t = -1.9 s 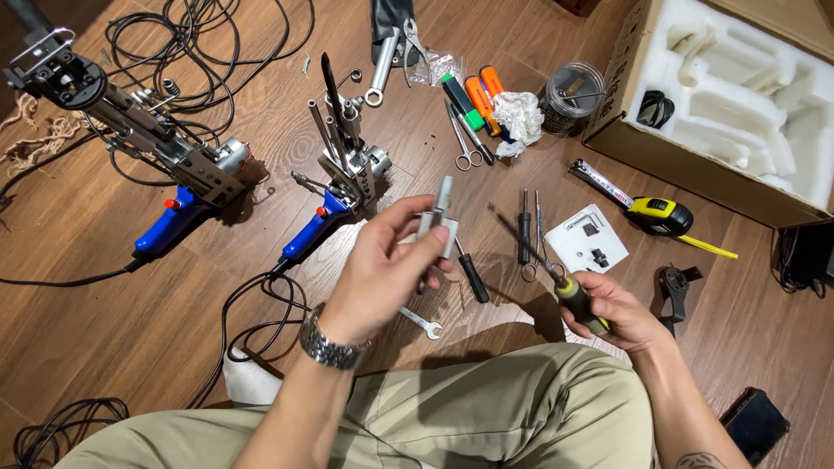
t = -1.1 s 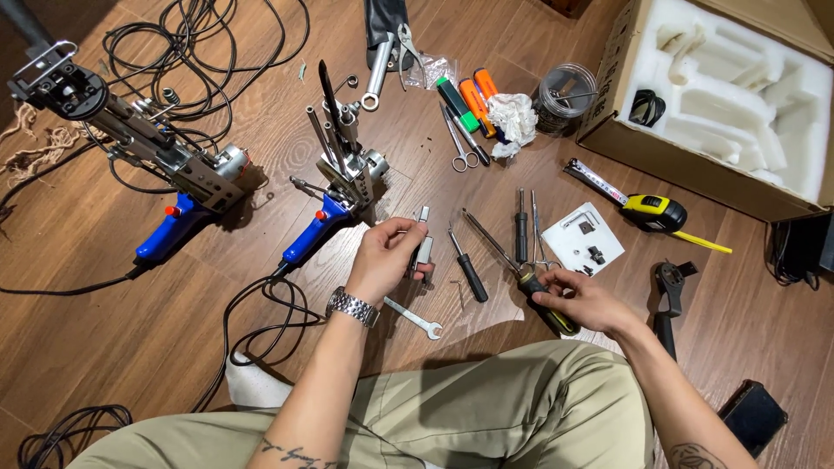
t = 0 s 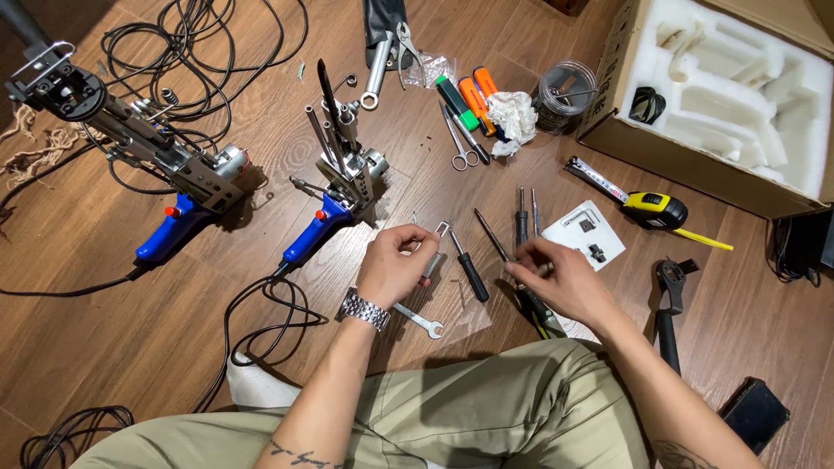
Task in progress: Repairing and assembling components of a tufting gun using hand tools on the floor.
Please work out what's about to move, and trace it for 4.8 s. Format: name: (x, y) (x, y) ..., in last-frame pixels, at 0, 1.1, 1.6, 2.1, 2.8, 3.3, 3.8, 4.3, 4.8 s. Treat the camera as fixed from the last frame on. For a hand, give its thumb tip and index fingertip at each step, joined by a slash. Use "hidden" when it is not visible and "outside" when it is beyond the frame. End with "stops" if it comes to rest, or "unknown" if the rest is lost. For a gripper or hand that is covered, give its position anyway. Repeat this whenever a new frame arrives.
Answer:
small grey metal slider part: (433, 253) (449, 258) (450, 257) (450, 257) (416, 235) (400, 236) (404, 236) stops
left hand: (439, 240)/(440, 248) (438, 256)/(452, 249) (441, 263)/(448, 242) (442, 261)/(445, 242) (408, 243)/(403, 231) (393, 239)/(387, 234) (398, 238)/(388, 233) stops
right hand: (507, 269)/(518, 264) (469, 217)/(469, 207) (469, 217)/(467, 207) (468, 217)/(468, 207) (477, 207)/(474, 202) (473, 208)/(472, 203) (470, 211)/(470, 206) stops

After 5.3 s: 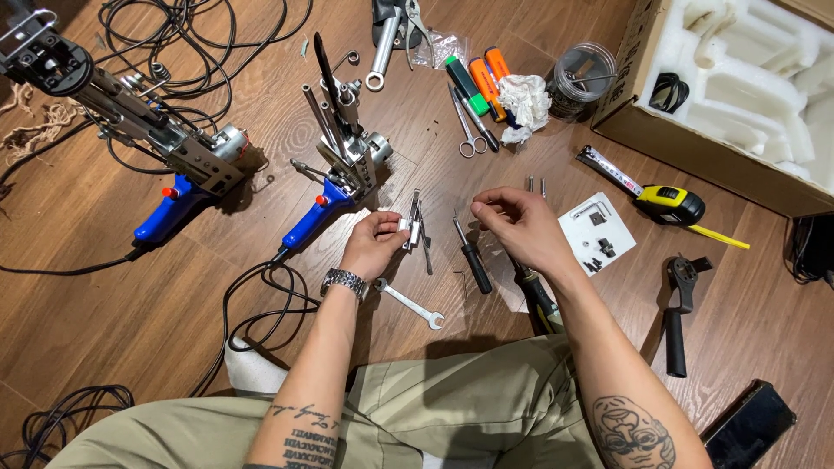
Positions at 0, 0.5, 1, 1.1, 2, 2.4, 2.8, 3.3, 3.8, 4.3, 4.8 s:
left hand: (406, 234)/(396, 218) (408, 235)/(396, 220) (404, 233)/(391, 224) (404, 233)/(391, 224) (408, 234)/(393, 225) (405, 230)/(391, 221) (391, 224)/(388, 231) (333, 217)/(311, 201) (335, 222)/(317, 204) (241, 204)/(224, 197) (317, 248)/(306, 227)
right hand: (474, 204)/(474, 197) (473, 206)/(473, 198) (473, 207)/(472, 199) (473, 207)/(472, 200) (472, 208)/(471, 200) (470, 212)/(471, 204) (473, 221)/(475, 213) (457, 231)/(459, 225) (432, 250)/(436, 241) (448, 239)/(454, 233) (405, 308)/(411, 292)

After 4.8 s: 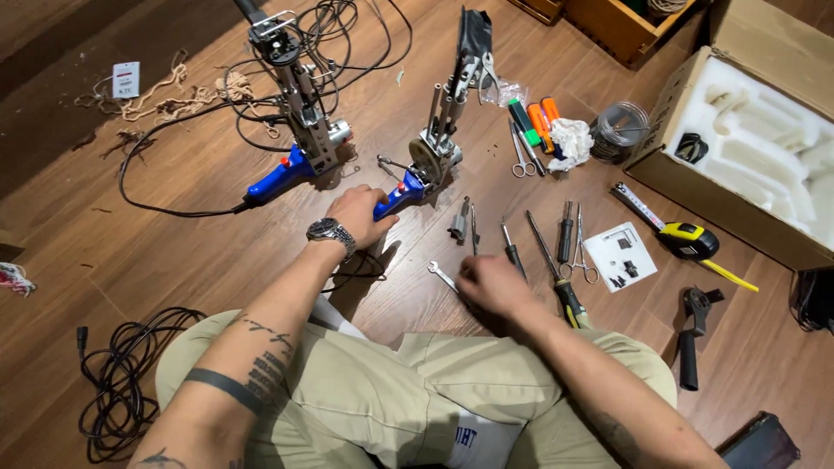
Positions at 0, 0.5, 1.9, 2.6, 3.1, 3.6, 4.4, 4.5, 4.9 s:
silver open-ended wrench: (446, 279) (455, 283) (544, 204) stops
blue-handled tufting gun with exposed brass gear: (429, 159) (428, 158) (470, 139) stops
blue-handled tufting gun with black front grip: (304, 117) (304, 117) (304, 117) (301, 108) (300, 105) (306, 109) (352, 186) (352, 185) (346, 189)
left hand: (394, 220)/(385, 203) (394, 217)/(381, 194) (347, 172)/(328, 178) (329, 120)/(303, 97) (327, 146)/(285, 101) (326, 144)/(302, 126) (361, 225)/(351, 191) (364, 225)/(353, 187) (295, 170)/(313, 88)
right hand: (457, 281)/(461, 272) (459, 305)/(468, 294) (544, 240)/(550, 240) (518, 253)/(528, 254) (521, 251)/(529, 254) (519, 248)/(528, 255) (520, 253)/(530, 258) stops

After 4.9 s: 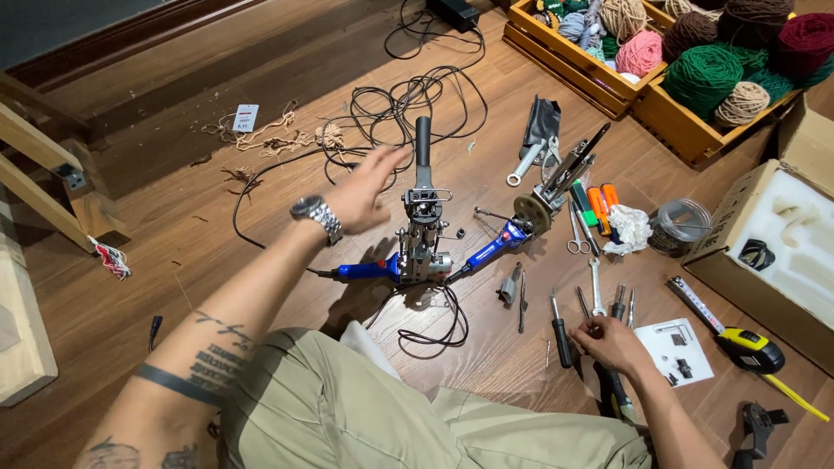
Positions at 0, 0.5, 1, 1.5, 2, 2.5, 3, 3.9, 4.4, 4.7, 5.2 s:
left hand: (382, 214)/(414, 150) (393, 208)/(402, 178) (411, 225)/(416, 191) (424, 234)/(409, 189) (428, 229)/(407, 192) stops

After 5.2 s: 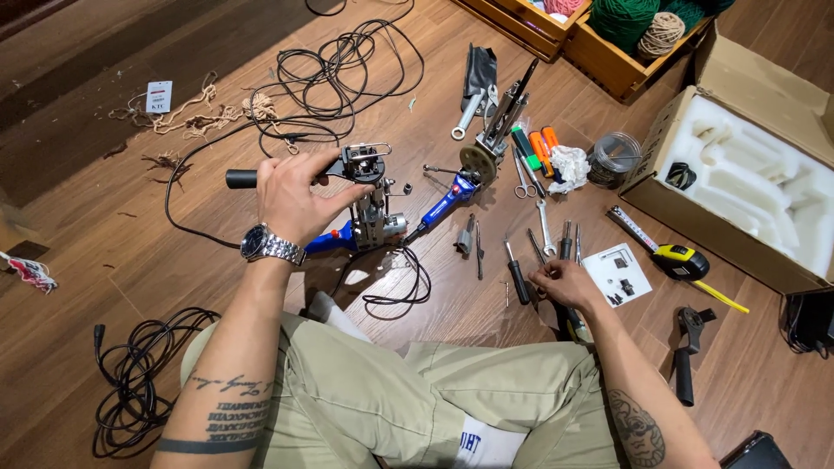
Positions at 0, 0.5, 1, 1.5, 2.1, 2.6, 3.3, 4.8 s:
left hand: (369, 188)/(340, 154) (369, 186)/(340, 152) (368, 191)/(343, 155) (372, 189)/(336, 158) (368, 184)/(326, 176) (369, 185)/(324, 180) (371, 186)/(331, 169) (373, 183)/(334, 174)
right hand: (530, 276)/(536, 283) (532, 274)/(538, 280) (535, 269)/(540, 275) (663, 257)/(660, 252) (649, 228)/(633, 241) (574, 233)/(571, 238) (583, 245)/(582, 250) (581, 245)/(579, 252)

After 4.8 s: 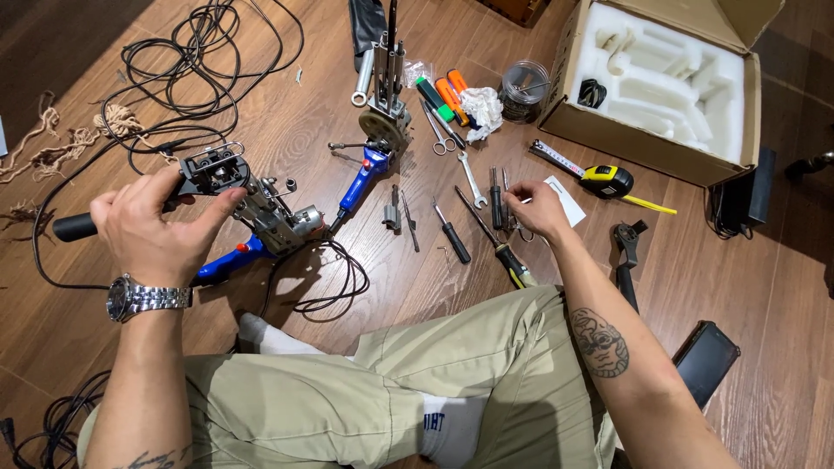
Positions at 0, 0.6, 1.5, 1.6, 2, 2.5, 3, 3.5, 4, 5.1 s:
left hand: (243, 192)/(194, 192) (242, 191)/(194, 185) (242, 194)/(191, 176) stops

